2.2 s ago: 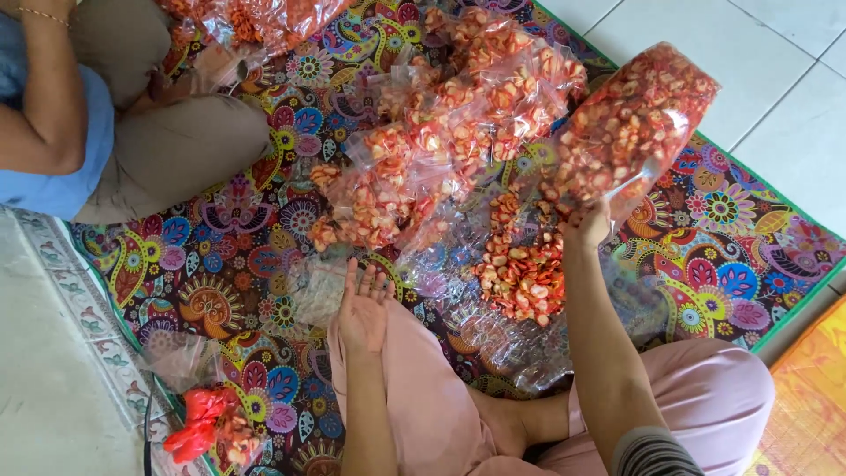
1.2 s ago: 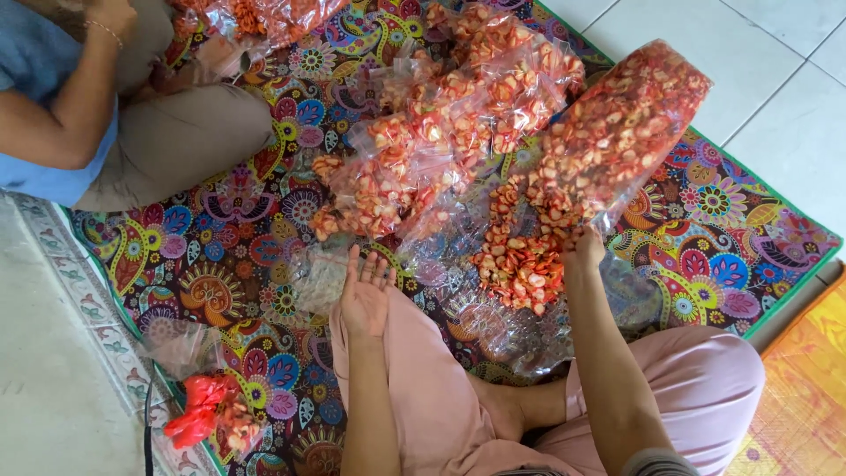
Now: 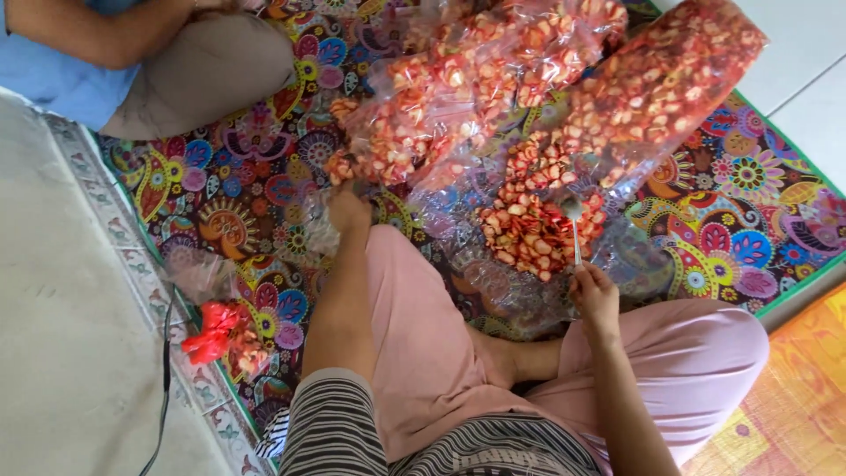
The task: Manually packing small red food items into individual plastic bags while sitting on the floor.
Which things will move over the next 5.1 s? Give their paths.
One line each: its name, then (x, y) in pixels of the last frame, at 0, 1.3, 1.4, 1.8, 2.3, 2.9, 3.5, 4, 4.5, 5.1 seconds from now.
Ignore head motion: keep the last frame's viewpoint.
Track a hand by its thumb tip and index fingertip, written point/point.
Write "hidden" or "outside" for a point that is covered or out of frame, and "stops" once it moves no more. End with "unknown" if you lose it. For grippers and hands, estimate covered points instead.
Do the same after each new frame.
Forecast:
small filled packet of red snacks: (340, 167) (347, 184) (347, 184) (333, 195) stops
small clear zip bag: hidden hidden hidden hidden hidden (305, 244) (325, 236) (304, 229) (475, 261) (509, 268)
left hand: (366, 198)/(354, 181) (342, 168)/(342, 166) (342, 166)/(343, 164) (336, 236)/(308, 213) (338, 276)/(338, 252) (317, 250)/(292, 244) (330, 246)/(324, 246) (291, 224)/(287, 228) (487, 241)/(489, 241) (519, 263)/(511, 253)
right hand: (582, 267)/(575, 262) (576, 276)/(586, 259) (578, 276)/(589, 258) (579, 276)/(588, 260) (584, 276)/(594, 259) (583, 280)/(593, 264) (584, 280)/(595, 264) (584, 282)/(587, 269) (516, 260)/(513, 250) (522, 271)/(523, 261)

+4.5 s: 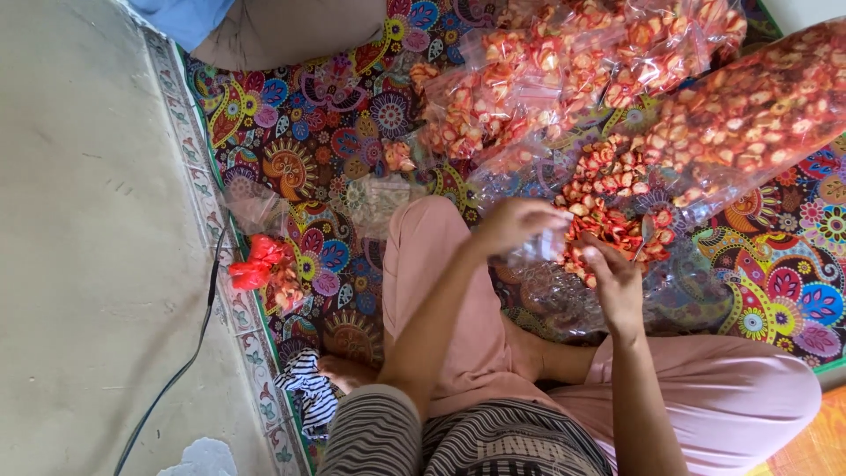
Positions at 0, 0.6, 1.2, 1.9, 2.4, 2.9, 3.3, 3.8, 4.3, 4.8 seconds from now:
small clear zip bag: (541, 239) (569, 256) (598, 240) (604, 234) (608, 237) (630, 226) (648, 219) (649, 202) (636, 206) (600, 211)
left hand: (559, 222)/(559, 222) (581, 252)/(573, 242) (608, 248)/(600, 250) (602, 256)/(594, 255) (609, 249)/(618, 226) (611, 241)/(644, 223) (624, 225)/(651, 209) (643, 220)/(642, 182) (626, 184)/(584, 184) (620, 204)/(601, 188)
right hand: (583, 247)/(580, 238) (583, 261)/(584, 252) (604, 257)/(605, 259) (605, 262)/(616, 243) (612, 260)/(652, 226) (632, 247)/(636, 246) (645, 236)/(673, 215) (641, 226)/(667, 198) (627, 228)/(639, 213) (609, 241)/(621, 233)

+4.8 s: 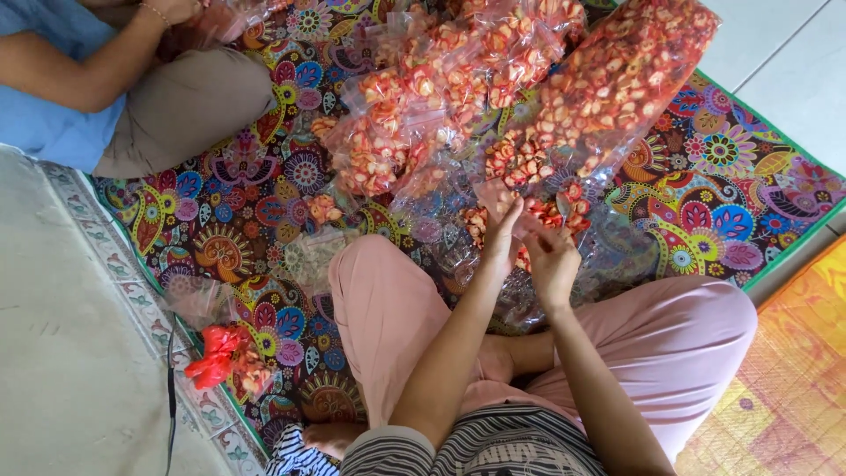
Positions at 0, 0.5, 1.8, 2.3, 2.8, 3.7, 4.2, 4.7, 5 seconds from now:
metal spoon: (563, 210) (563, 210) (604, 199) (592, 230) (572, 225) (522, 224) (602, 206) (570, 216) (561, 217)
small clear zip bag: (506, 209) (499, 206) (476, 231) (470, 226) (473, 221) (498, 216) (470, 213) stops
left hand: (522, 197)/(505, 185) (524, 203)/(491, 184) (465, 205)/(470, 208) (462, 202)/(462, 205) (472, 197)/(476, 203) (480, 189)/(494, 202) (468, 194)/(473, 198) (460, 197)/(466, 204) (465, 199)/(464, 202)
right hand: (520, 235)/(527, 224) (509, 247)/(506, 238) (644, 210)/(645, 201) (630, 232)/(626, 225) (619, 226)/(618, 219) (558, 230)/(543, 222) (632, 227)/(629, 217) (605, 226)/(601, 218) (592, 221)/(590, 213)

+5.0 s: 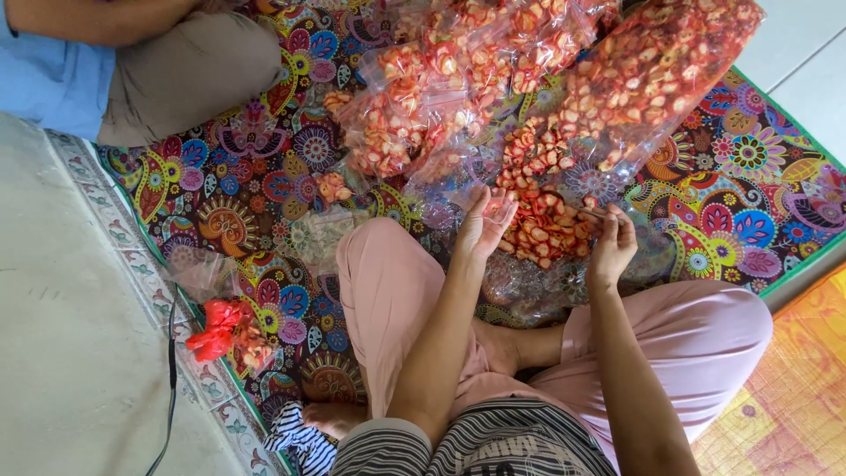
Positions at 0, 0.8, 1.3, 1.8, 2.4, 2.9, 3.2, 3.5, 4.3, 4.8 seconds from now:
metal spoon: (582, 210) (582, 217) (542, 202) (529, 228) (623, 237) (592, 233) (594, 220) (552, 208) (596, 231) (589, 229)
small clear zip bag: (485, 204) (498, 210) (511, 209) (509, 204) (484, 201) (492, 206) (504, 210) (513, 212) (503, 201) (516, 212)
left hand: (484, 186)/(483, 190) (488, 186)/(498, 197) (491, 182)/(507, 193) (498, 177)/(512, 192) (487, 185)/(493, 192) (487, 179)/(494, 195) (490, 180)/(506, 198) (495, 183)/(511, 197) (510, 207)/(509, 197) (532, 215)/(515, 212)
right hand: (615, 217)/(613, 208) (618, 216)/(617, 208) (590, 207)/(578, 197) (542, 250)/(528, 248) (660, 243)/(658, 232) (624, 236)/(622, 228) (645, 222)/(642, 212) (603, 206)/(594, 201) (612, 238)/(603, 235) (583, 242)/(584, 237)

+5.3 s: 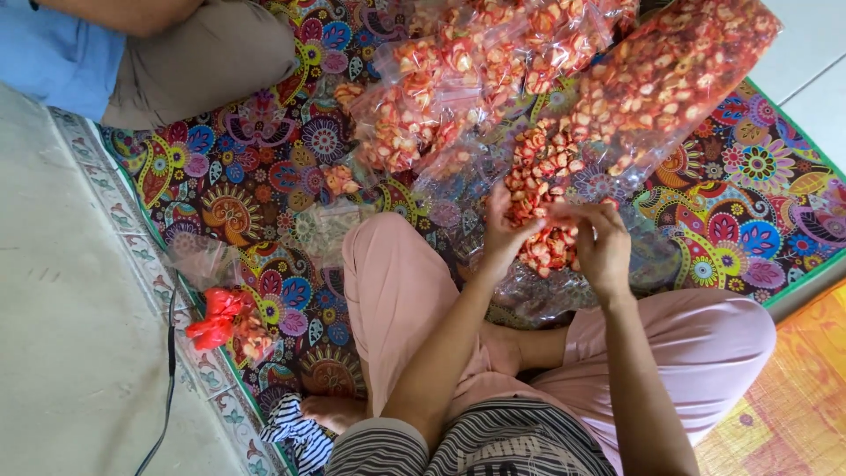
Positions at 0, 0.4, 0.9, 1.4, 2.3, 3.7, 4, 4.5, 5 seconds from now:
small clear zip bag: (529, 213) (552, 235) (547, 220) (544, 225) (555, 242) (556, 235) (556, 235) (558, 240) (566, 243)
left hand: (548, 217)/(505, 178) (559, 230)/(559, 219) (542, 202)/(534, 198) (549, 204)/(543, 209) (552, 253)/(547, 235) (553, 215)/(555, 218) (571, 220)/(567, 218) (573, 225)/(569, 222) (563, 221)/(567, 225)
right hand: (572, 215)/(559, 212) (568, 226)/(573, 209) (549, 242)/(554, 235) (554, 237)/(552, 228) (567, 225)/(577, 214) (579, 226)/(578, 231) (578, 222)/(578, 227) (585, 229)/(584, 234) (594, 229)/(590, 235)

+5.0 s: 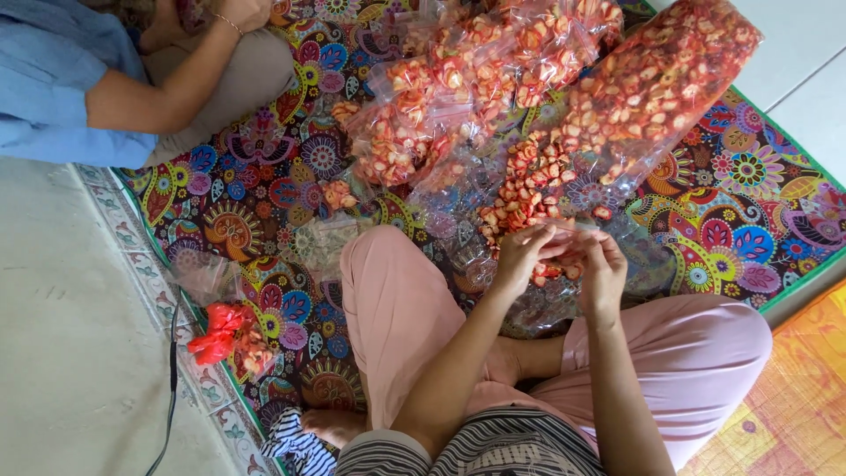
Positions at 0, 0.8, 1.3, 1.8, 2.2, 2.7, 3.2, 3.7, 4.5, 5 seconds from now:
small clear zip bag: (560, 246) (548, 248) (508, 235) (325, 155) (329, 175) (322, 173) stops
small clear zip bag: hidden hidden hidden hidden hidden (325, 229) (317, 230) (329, 208) (546, 242) (539, 225)
left hand: (556, 225)/(560, 228) (555, 228)/(558, 233) (494, 210)/(497, 210) (314, 161)/(321, 162) (318, 180)/(317, 170) (333, 239)/(291, 220) (305, 230)/(303, 231) (314, 201)/(316, 201) (493, 223)/(484, 209) (536, 244)/(533, 250)
right hand: (587, 232)/(583, 238) (562, 246)/(553, 248) (583, 257)/(575, 261) (631, 251)/(618, 256) (623, 249)/(614, 251) (617, 251)/(607, 253) (617, 252)/(609, 252) (614, 252)/(608, 252) (578, 242)/(578, 236) (532, 256)/(544, 223)

